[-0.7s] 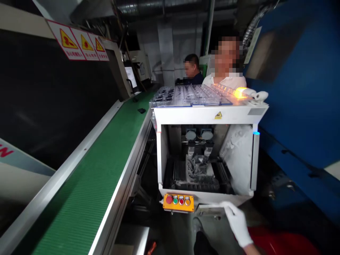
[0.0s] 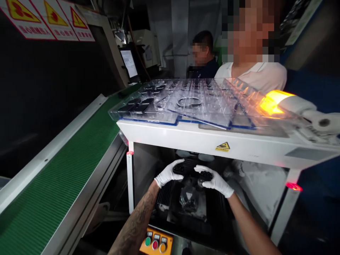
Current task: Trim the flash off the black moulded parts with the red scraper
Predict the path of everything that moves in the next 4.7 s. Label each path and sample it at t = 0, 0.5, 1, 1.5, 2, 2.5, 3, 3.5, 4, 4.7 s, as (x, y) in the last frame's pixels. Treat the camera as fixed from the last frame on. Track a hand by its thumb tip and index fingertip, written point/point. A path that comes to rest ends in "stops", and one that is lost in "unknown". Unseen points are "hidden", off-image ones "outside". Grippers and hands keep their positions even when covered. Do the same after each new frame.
black moulded plastic part: (179, 169) (175, 167) outside hidden hidden hidden hidden hidden hidden hidden
black moulded plastic part: (206, 176) (202, 174) outside hidden hidden hidden hidden hidden hidden hidden
left hand: (183, 178)/(183, 161) (184, 175)/(185, 171) outside/(115, 239) unknown
right hand: (201, 184)/(197, 168) (198, 178)/(196, 178) unknown

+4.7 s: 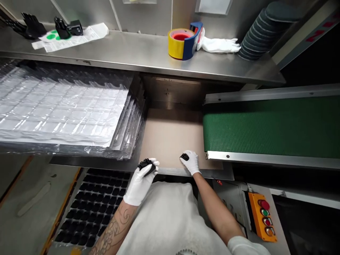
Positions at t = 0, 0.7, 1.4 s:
black moulded plastic part: (147, 166) (188, 175) (189, 166)
black moulded plastic part: (184, 157) (197, 158) (197, 158)
left hand: (152, 165)/(154, 159) (189, 184)/(195, 173) (193, 174)/(194, 165)
right hand: (181, 157)/(183, 153) (215, 183)/(220, 182) (216, 181)/(217, 186)

